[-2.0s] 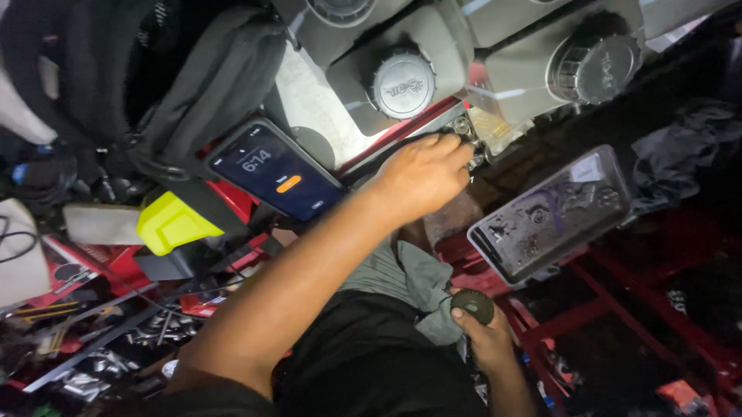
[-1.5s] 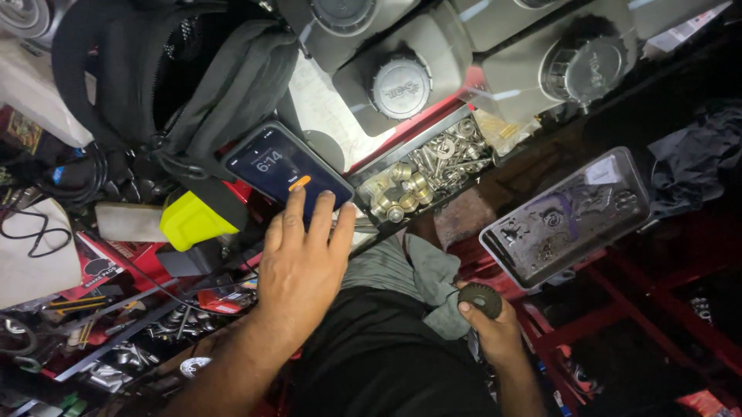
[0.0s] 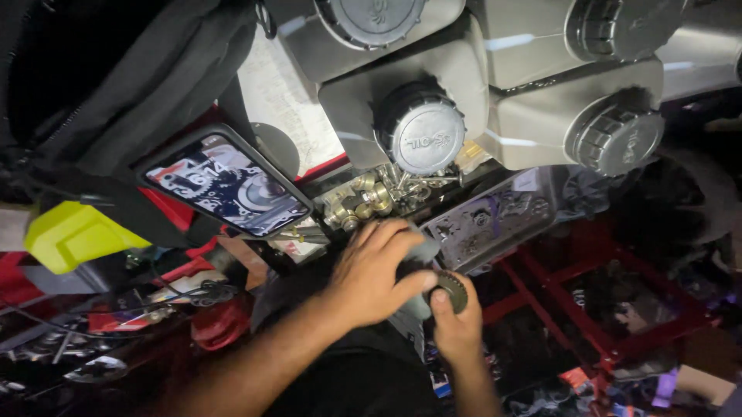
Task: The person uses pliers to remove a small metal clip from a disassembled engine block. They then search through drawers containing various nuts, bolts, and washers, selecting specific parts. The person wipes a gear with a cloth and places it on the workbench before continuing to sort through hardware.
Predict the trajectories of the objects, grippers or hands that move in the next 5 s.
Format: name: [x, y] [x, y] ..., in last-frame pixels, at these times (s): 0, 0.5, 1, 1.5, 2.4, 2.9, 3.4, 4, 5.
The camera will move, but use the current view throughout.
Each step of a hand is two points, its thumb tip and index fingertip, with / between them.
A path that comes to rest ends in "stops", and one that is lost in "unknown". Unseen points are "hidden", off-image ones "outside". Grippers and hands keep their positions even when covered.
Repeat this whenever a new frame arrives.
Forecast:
toothed metal gear: [448, 292] [400, 278] [415, 258] [416, 257] [418, 266] [419, 268] [426, 295] [441, 345] hidden
grey cloth rag: [419, 272] [407, 293] [420, 275] [422, 271] [417, 284] [416, 287] [419, 317] [425, 373] [351, 263]
silver flat washer: hidden hidden hidden hidden hidden hidden [441, 205] [466, 325] [432, 307]
left hand: [429, 277]/[425, 242] [417, 268]/[420, 258] [430, 260]/[433, 238] [426, 253]/[432, 234] [429, 259]/[437, 243] [428, 263]/[437, 248] [378, 245]/[383, 241] [446, 330]/[474, 318] [364, 228]/[375, 214]
right hand: [439, 295]/[444, 276] [451, 220]/[448, 205] [436, 211]/[419, 194] [444, 210]/[438, 199] [428, 220]/[425, 212] [425, 219]/[424, 210] [451, 223]/[440, 210] [469, 340]/[486, 324] [438, 316]/[437, 313]

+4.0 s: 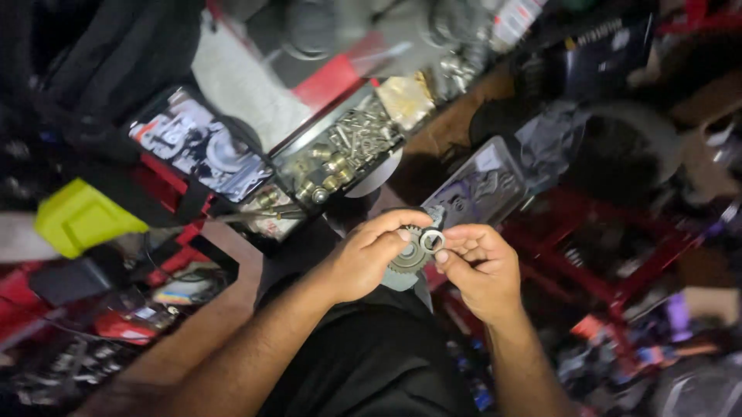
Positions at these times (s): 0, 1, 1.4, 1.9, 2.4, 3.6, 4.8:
grey cloth rag: [400, 278] [328, 227] hidden hidden hidden hidden hidden
silver flat washer: [431, 241] [412, 255] [406, 224] [397, 212] [399, 212] [394, 210] hidden
left hand: [406, 233]/[429, 222] [330, 191]/[339, 183] [325, 188]/[329, 195] [338, 176]/[342, 180] [342, 176]/[345, 189] [340, 175]/[343, 180] [357, 173]/[372, 122]
right hand: [438, 253]/[447, 234] [418, 261]/[417, 260] [413, 230]/[414, 225] [404, 217]/[405, 213] [406, 217]/[407, 214] [401, 214]/[402, 211] [437, 227]/[437, 226]

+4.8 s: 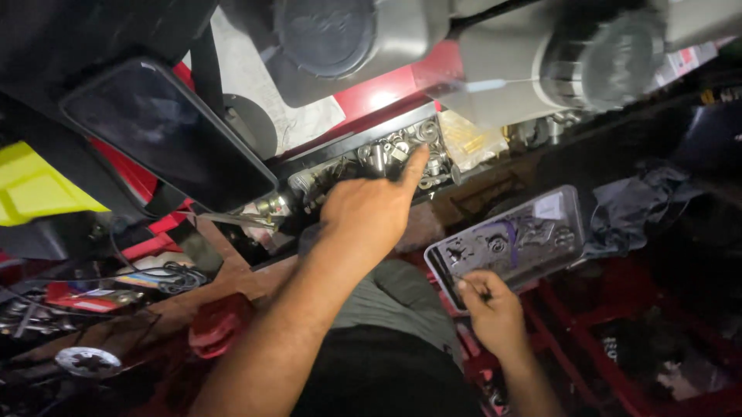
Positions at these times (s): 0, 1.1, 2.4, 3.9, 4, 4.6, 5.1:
left hand: [384, 208]/[424, 147] [400, 209]/[422, 164] [392, 209]/[404, 156] [391, 224]/[415, 164] [388, 226]/[394, 170] [358, 208]/[377, 145] [366, 206]/[387, 143]

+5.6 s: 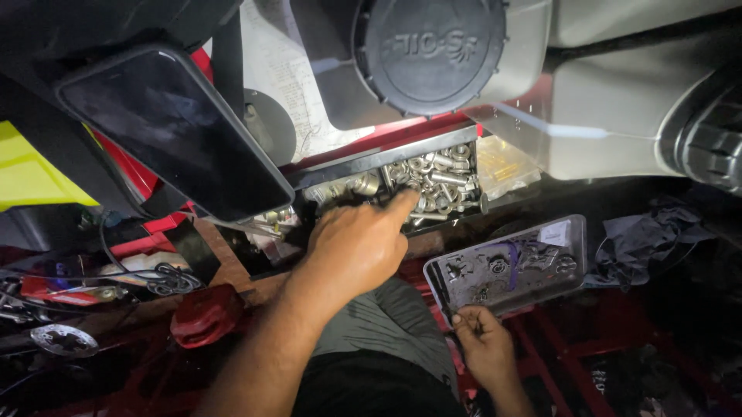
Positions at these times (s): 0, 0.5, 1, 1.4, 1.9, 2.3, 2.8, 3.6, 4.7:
toothed metal gear: hidden hidden hidden hidden hidden [373, 231] [375, 227] [379, 245] [334, 293]
grey cloth rag: hidden hidden hidden hidden [360, 265] [363, 260] [366, 255] [388, 256] [387, 288]
left hand: [391, 233]/[413, 198] [393, 242]/[413, 182] [397, 231]/[409, 194] [393, 215]/[396, 217] [398, 196]/[392, 203] [396, 198]/[395, 203] [399, 192]/[393, 193] [411, 201]/[408, 197] [382, 245]/[384, 241]
right hand: [457, 319]/[456, 319] [458, 317]/[457, 317] [460, 320]/[460, 319] [459, 319]/[459, 317] [460, 329]/[459, 327] [459, 340]/[458, 339] [457, 345]/[457, 344] [460, 346]/[461, 343] [449, 237]/[443, 242]

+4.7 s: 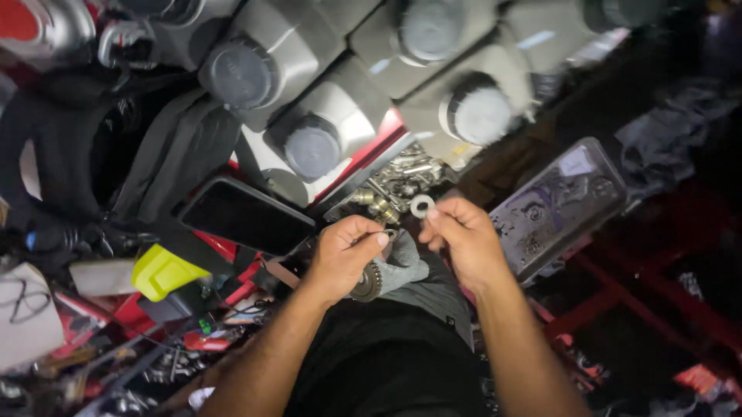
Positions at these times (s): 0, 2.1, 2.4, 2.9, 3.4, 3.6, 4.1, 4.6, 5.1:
toothed metal gear: [365, 281] hidden hidden outside outside outside outside outside outside
grey cloth rag: [400, 265] hidden outside outside outside outside outside outside outside
silver flat washer: [422, 206] hidden hidden outside outside hidden hidden hidden hidden
small brassy washer: [388, 234] hidden outside outside outside outside outside outside outside
right hand: [431, 214]/[429, 219] outside outside outside outside outside outside outside outside

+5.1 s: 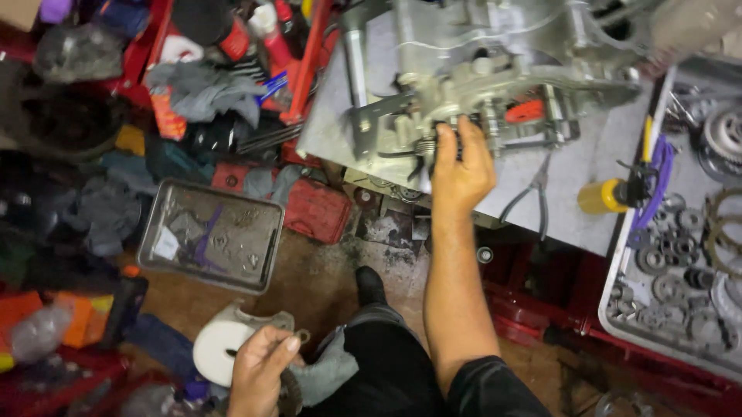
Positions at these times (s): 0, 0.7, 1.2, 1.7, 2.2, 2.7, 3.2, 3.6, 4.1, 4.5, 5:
toothed metal gear: [289, 394] outside outside outside outside outside outside outside outside outside outside
grey cloth rag: [325, 370] outside outside outside outside outside outside outside outside outside outside
small brassy washer: [303, 336] [215, 399] outside hidden hidden hidden hidden hidden hidden hidden hidden
left hand: [294, 338]/[295, 345] [213, 405]/[214, 397] outside outside outside outside outside outside outside outside outside
right hand: [444, 129]/[461, 121] [227, 406]/[211, 388] outside outside outside outside outside outside outside outside outside

